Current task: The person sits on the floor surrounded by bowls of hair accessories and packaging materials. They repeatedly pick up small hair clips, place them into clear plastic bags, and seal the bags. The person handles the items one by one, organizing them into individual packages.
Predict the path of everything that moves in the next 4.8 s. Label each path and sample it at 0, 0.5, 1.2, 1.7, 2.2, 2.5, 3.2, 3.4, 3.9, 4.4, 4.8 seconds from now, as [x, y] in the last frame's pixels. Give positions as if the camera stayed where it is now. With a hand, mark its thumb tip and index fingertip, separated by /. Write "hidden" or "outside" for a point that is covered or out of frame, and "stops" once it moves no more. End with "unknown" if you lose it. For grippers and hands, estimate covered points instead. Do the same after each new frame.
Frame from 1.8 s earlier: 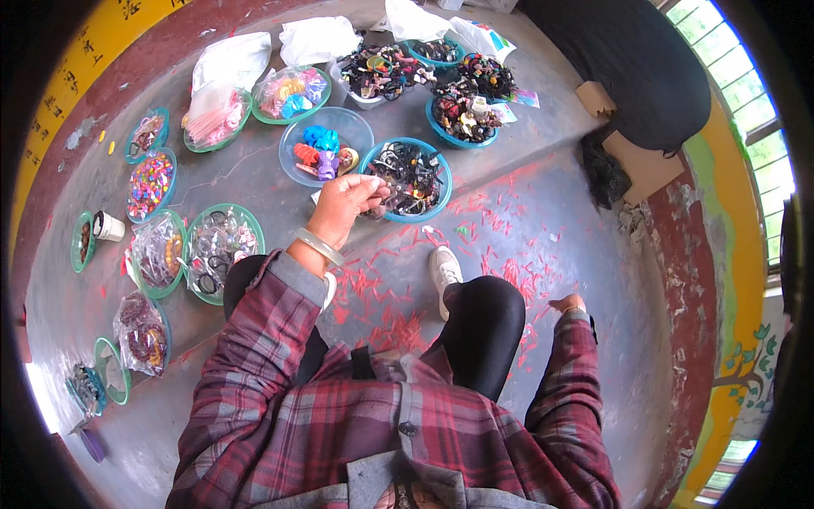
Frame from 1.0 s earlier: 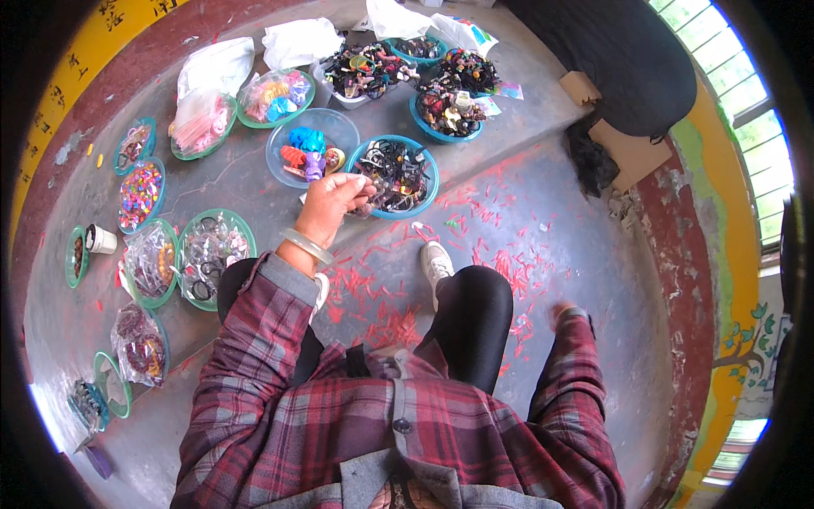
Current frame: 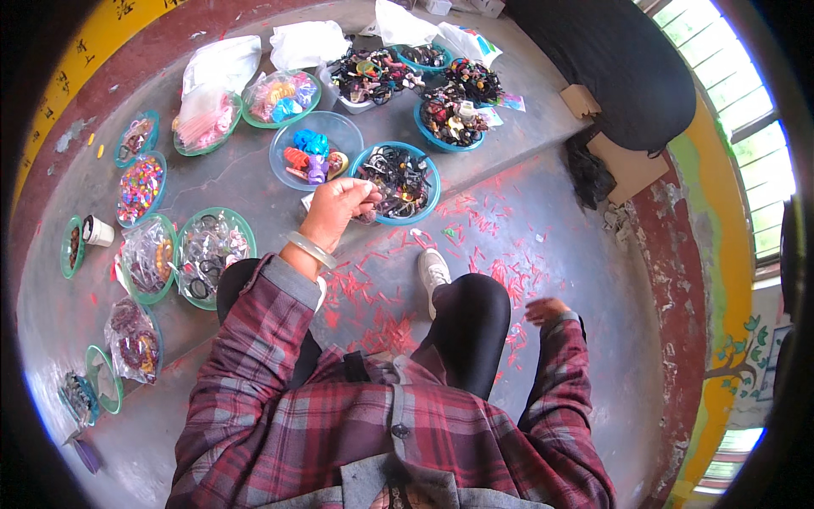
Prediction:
dark hair tie with gold bead: [375, 205] [370, 204] [393, 197] [388, 203] [389, 202] [391, 201] [390, 202] [386, 204] [396, 200] [385, 214] [386, 211]
left hand: [367, 186]/[375, 190] [356, 176]/[369, 178] [371, 178]/[381, 175] [373, 181]/[382, 181] [364, 181]/[378, 176] [370, 177]/[380, 175] [381, 188]/[386, 182] [377, 184]/[383, 180] [383, 185]/[379, 162] [380, 215]/[380, 211] [376, 207]/[374, 205]
right hand: [535, 308]/[525, 311] [433, 193]/[431, 174] [406, 187]/[404, 184] [406, 188]/[401, 179] [409, 189]/[402, 186] [409, 190]/[399, 185] [399, 193]/[400, 190] [401, 192]/[402, 192] [410, 194]/[410, 191] [398, 208]/[398, 205] [404, 203]/[404, 200]

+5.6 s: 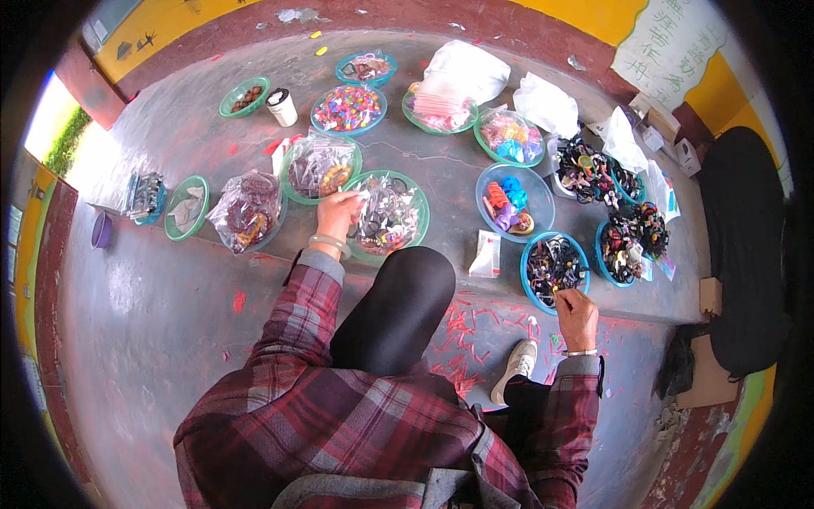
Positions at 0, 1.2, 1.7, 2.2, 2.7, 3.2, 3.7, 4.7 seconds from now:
dark hair tie with gold bead: [553, 291] [541, 301] [543, 308] [546, 297] [551, 303] [567, 295] [564, 295] hidden
stack of clear plastic bags with red strips: [486, 255] [486, 255] [483, 257] [516, 266] [550, 274] [556, 277] stops
left hand: [361, 196]/[363, 193] [502, 225]/[491, 226] [476, 251]/[468, 251] [509, 256]/[508, 265] [541, 259]/[544, 262] [552, 268]/[557, 270] stops
right hand: [562, 299]/[562, 298] [539, 304]/[544, 306] [546, 310]/[549, 314] [544, 297]/[549, 301] [549, 294]/[544, 298] [571, 281]/[570, 283] stops

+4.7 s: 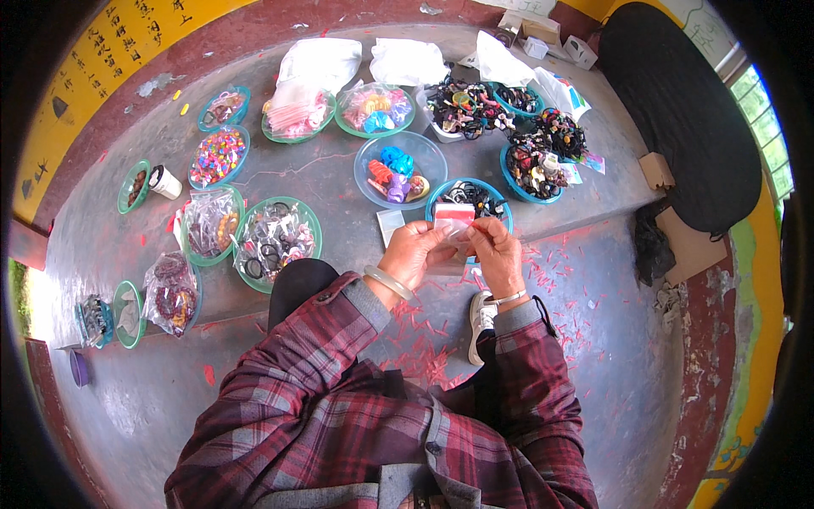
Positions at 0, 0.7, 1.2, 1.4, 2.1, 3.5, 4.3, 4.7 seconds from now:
dark hair tie with gold bead: hidden [474, 243] [513, 234] [507, 234] [484, 236] [466, 235] stops
stack of clear plastic bags with red strips: [452, 233] [445, 237] [437, 237] [427, 245] [376, 244] stops
single clear plastic bag with red strip: hidden [487, 223] [539, 218] [545, 214] [504, 215] [466, 226] [470, 227] [462, 215]
left hand: [445, 228]/[453, 226] [439, 226]/[445, 227] [429, 229]/[436, 229] [421, 236]/[425, 234] [371, 230]/[362, 228] [459, 218]/[462, 222] [459, 218]/[464, 220] [443, 195]/[455, 201]
right hand: [470, 232]/[470, 230] [499, 223]/[494, 225] [537, 219]/[532, 220] [543, 219]/[539, 219] [510, 222]/[505, 225] [468, 241]/[468, 224] [474, 239]/[477, 225] [466, 241]/[464, 236]

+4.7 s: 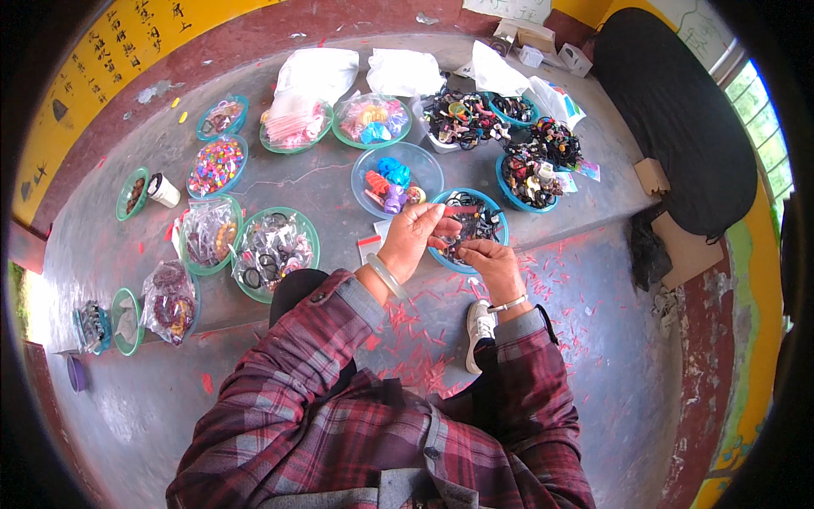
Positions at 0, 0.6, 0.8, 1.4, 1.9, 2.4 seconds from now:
single clear plastic bag with red strip: [458, 225] [468, 241] [451, 218] [467, 221] stops
left hand: [438, 206]/[451, 212] [466, 241]/[469, 241] [446, 231]/[458, 236] [465, 236]/[468, 241] [461, 236]/[466, 239] [456, 234]/[457, 234]
right hand: [462, 251]/[460, 247] [476, 247]/[478, 244] [462, 248]/[467, 239] [476, 244]/[474, 244] [473, 245]/[472, 244] [468, 246]/[465, 239]

